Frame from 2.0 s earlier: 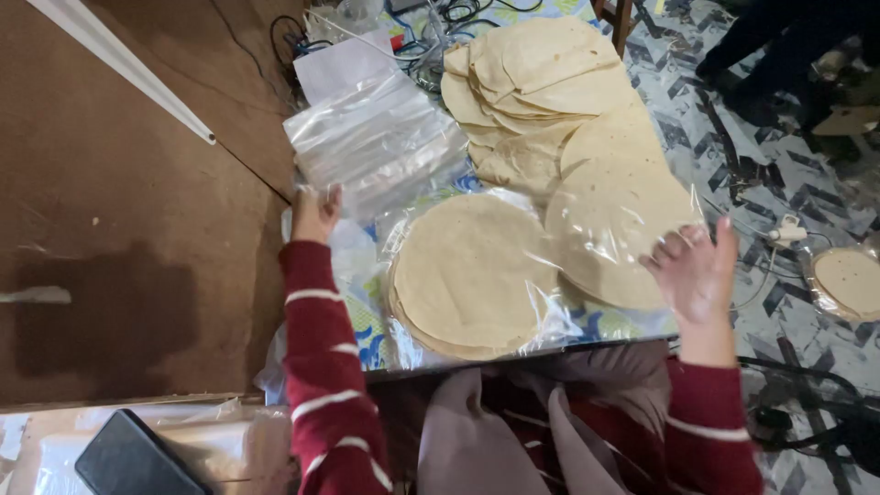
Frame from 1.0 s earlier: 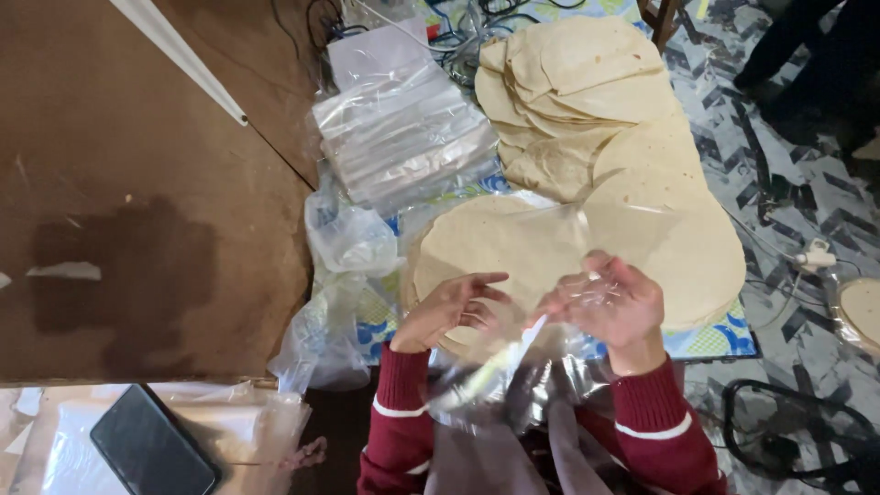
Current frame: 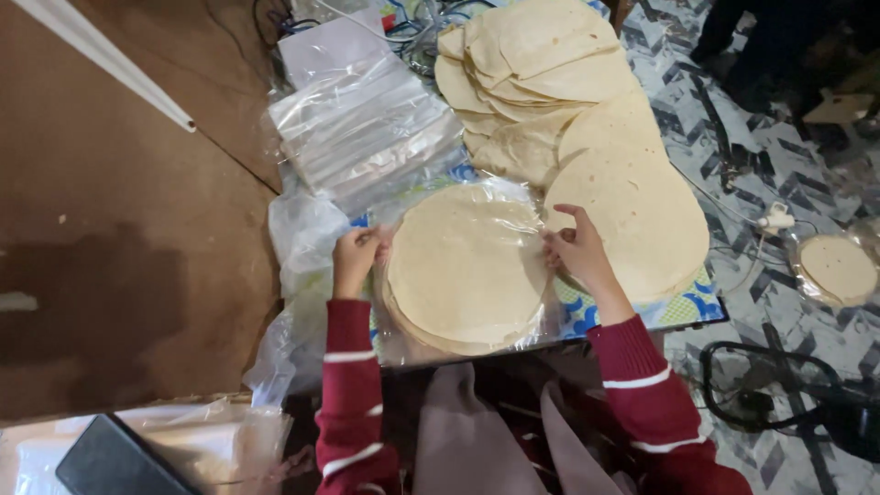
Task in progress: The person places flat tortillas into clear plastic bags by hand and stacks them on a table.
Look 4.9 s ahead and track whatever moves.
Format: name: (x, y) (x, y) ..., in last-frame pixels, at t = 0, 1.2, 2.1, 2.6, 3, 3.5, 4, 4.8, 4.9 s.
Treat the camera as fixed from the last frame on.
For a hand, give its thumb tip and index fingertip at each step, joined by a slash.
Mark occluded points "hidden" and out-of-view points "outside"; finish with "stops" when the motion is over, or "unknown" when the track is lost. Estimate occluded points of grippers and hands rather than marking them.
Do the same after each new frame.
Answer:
round flat tortilla: (628, 224) (628, 224) (626, 220) (642, 214) (581, 241) (480, 283) (455, 264) stops
left hand: (381, 229)/(382, 236) (506, 307)/(472, 253) (504, 303)/(470, 253) (501, 303)/(466, 252) (509, 306)/(464, 251) (416, 294)/(410, 278) (398, 280)/(381, 269) (402, 287)/(382, 275) (402, 287)/(380, 273)
right hand: (542, 234)/(553, 209) (570, 283)/(567, 253) (626, 247)/(627, 244) (713, 218)/(696, 208) unknown

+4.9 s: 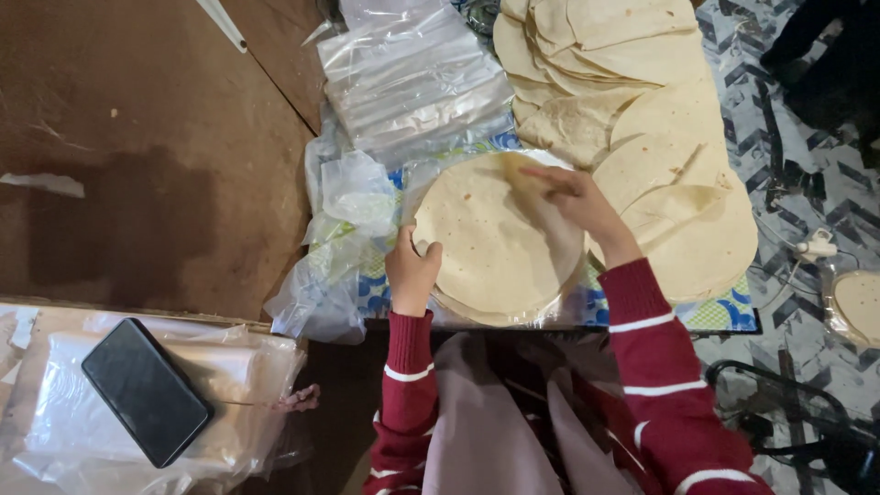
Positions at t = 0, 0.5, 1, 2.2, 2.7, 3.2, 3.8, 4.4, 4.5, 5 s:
clear plastic sheet: hidden hidden hidden (459, 122) (507, 222) (495, 230) (504, 224) (506, 214) stops
round flat tortilla: (681, 235) (681, 235) (681, 235) (681, 235) (681, 235) (681, 235) (681, 235) (704, 225) (710, 222) (572, 290)
left hand: (435, 244)/(414, 227) (434, 271)/(413, 254) (410, 175)/(405, 161) (474, 196)/(470, 195) (458, 282)/(464, 279) (446, 286)/(448, 280) (439, 290)/(434, 283) (530, 258)/(513, 206) (529, 258)/(511, 207) (530, 293)/(519, 248)
right hand: (552, 198)/(534, 165) (564, 215)/(551, 191) (506, 262)/(514, 219) (513, 260)/(532, 211) (568, 242)/(567, 235) (593, 276)/(581, 265) (571, 310)/(565, 296) (660, 243)/(695, 224) (715, 247)/(729, 229) (667, 342)/(629, 318)

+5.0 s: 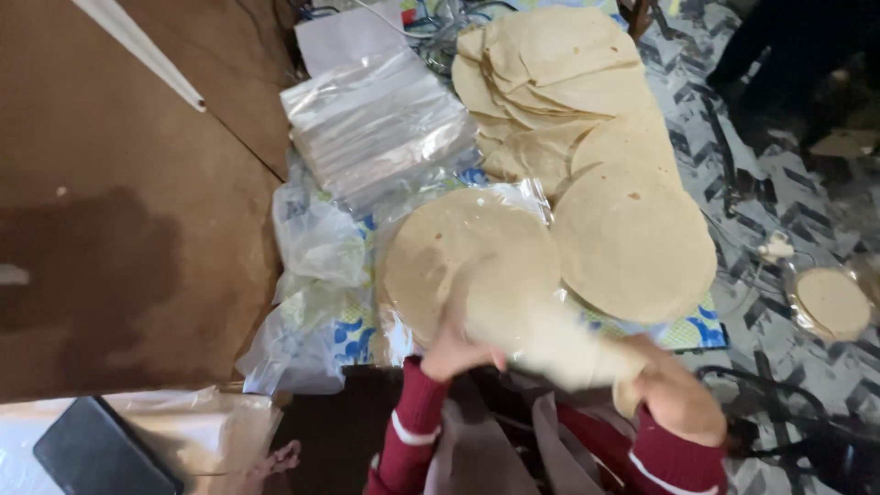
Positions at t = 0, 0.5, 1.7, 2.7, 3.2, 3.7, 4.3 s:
round flat tortilla: (543, 323) (470, 284) (472, 268) stops
left hand: (504, 326)/(491, 281) (433, 279)/(414, 283) (400, 242)/(391, 209) (404, 304)/(375, 264) (475, 276)/(450, 235) (439, 226)/(430, 219) (369, 157)/(373, 151)
right hand: (640, 368)/(603, 345) (526, 256)/(522, 228) (523, 243)/(522, 220) (535, 266)/(534, 235) (486, 273)/(498, 233) (488, 275)/(497, 238) (488, 267)/(498, 230)

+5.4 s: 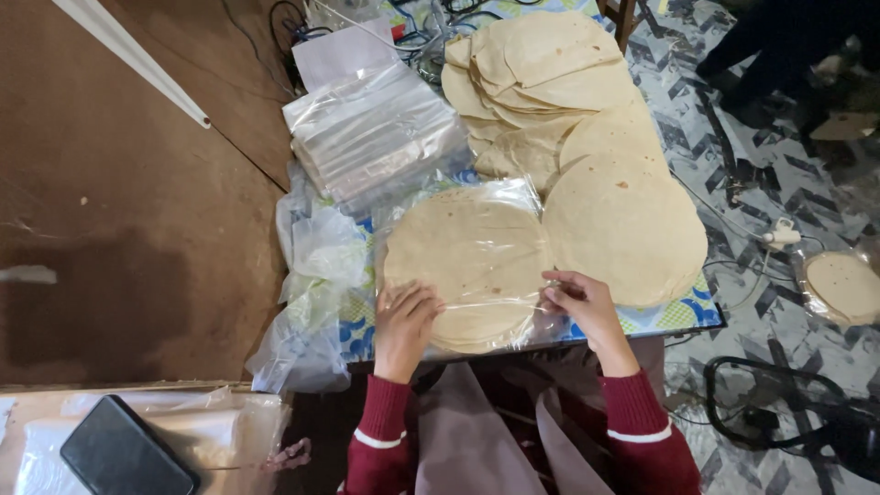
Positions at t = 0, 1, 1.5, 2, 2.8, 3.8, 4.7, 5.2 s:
clear plastic sheet: (470, 264) (500, 356) (472, 401) (461, 270) (458, 255) (462, 267) stops
left hand: (440, 312)/(438, 303) (327, 404)/(339, 396) (442, 374)/(385, 322) (369, 267)/(375, 274) (366, 212)/(371, 207) (382, 230)/(378, 217) (393, 319)/(396, 320) (394, 334)/(399, 339)
right hand: (550, 290)/(546, 276) (660, 269)/(648, 260) (495, 317)/(490, 320) (550, 206)/(535, 186) (550, 234)/(540, 220) (532, 249)/(536, 205) (543, 298)/(539, 271) (550, 299)/(544, 269)

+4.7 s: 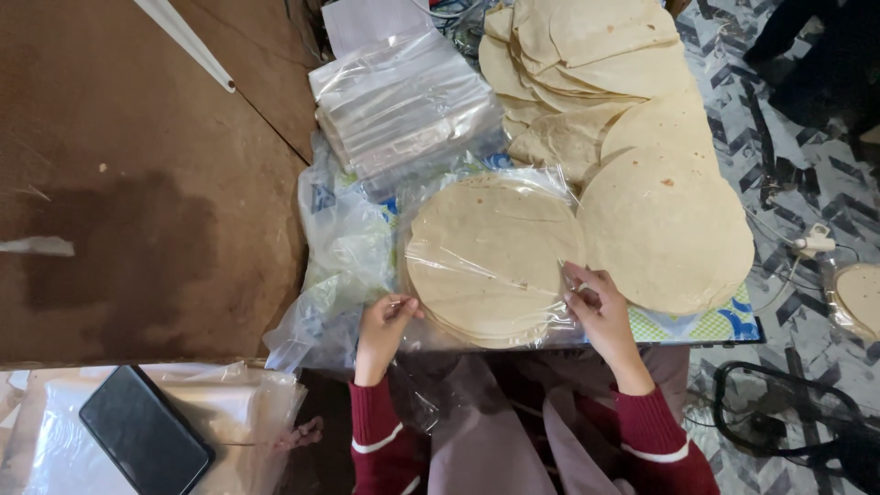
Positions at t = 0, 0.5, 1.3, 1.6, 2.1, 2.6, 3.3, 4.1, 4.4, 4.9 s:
left hand: (412, 303)/(415, 303) (411, 318)/(415, 323) (410, 325)/(415, 332) (410, 329)/(413, 334) (423, 301)/(404, 304) (470, 236)/(454, 201) (445, 266)/(433, 252) (495, 334)/(488, 330) stops
right hand: (567, 296)/(567, 268) (576, 298)/(573, 267) (579, 240)/(574, 212) (571, 209)/(564, 190) (525, 251)/(535, 209) (479, 277)/(491, 221) (477, 358)/(471, 290) (615, 283)/(614, 270) (665, 239)/(678, 218) (704, 189)/(709, 185)

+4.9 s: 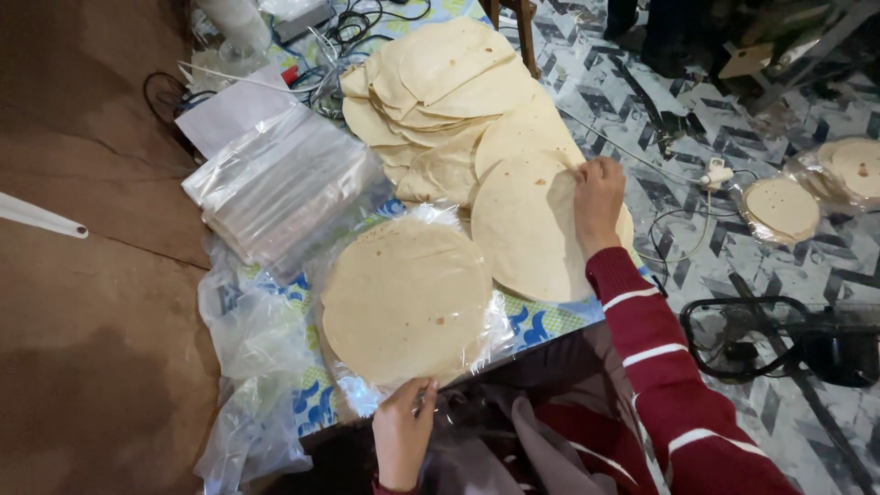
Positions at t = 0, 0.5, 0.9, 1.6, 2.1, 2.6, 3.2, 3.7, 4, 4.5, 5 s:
round flat tortilla: (549, 226) (549, 221) (551, 227) (579, 325) (556, 402) (403, 304) (399, 302) (401, 298) (402, 295) (398, 299) (401, 303)
left hand: (432, 385)/(428, 383) (438, 385)/(431, 382) (438, 392)/(432, 389) (511, 418)/(476, 367) (441, 416)/(443, 412) (348, 338)/(344, 336) (330, 314)/(327, 319) (336, 312)/(331, 323) (334, 313)/(331, 322) (347, 339)/(338, 350) (364, 353)/(353, 370)
right hand: (578, 174)/(581, 169) (568, 192)/(567, 179) (553, 178)/(544, 153) (641, 352)/(617, 351) (556, 239)/(539, 213) (451, 254)/(441, 221) (447, 238)/(421, 214) (421, 220)/(419, 204) (430, 220)/(418, 211) (453, 257)/(443, 210) (441, 274)/(426, 244)

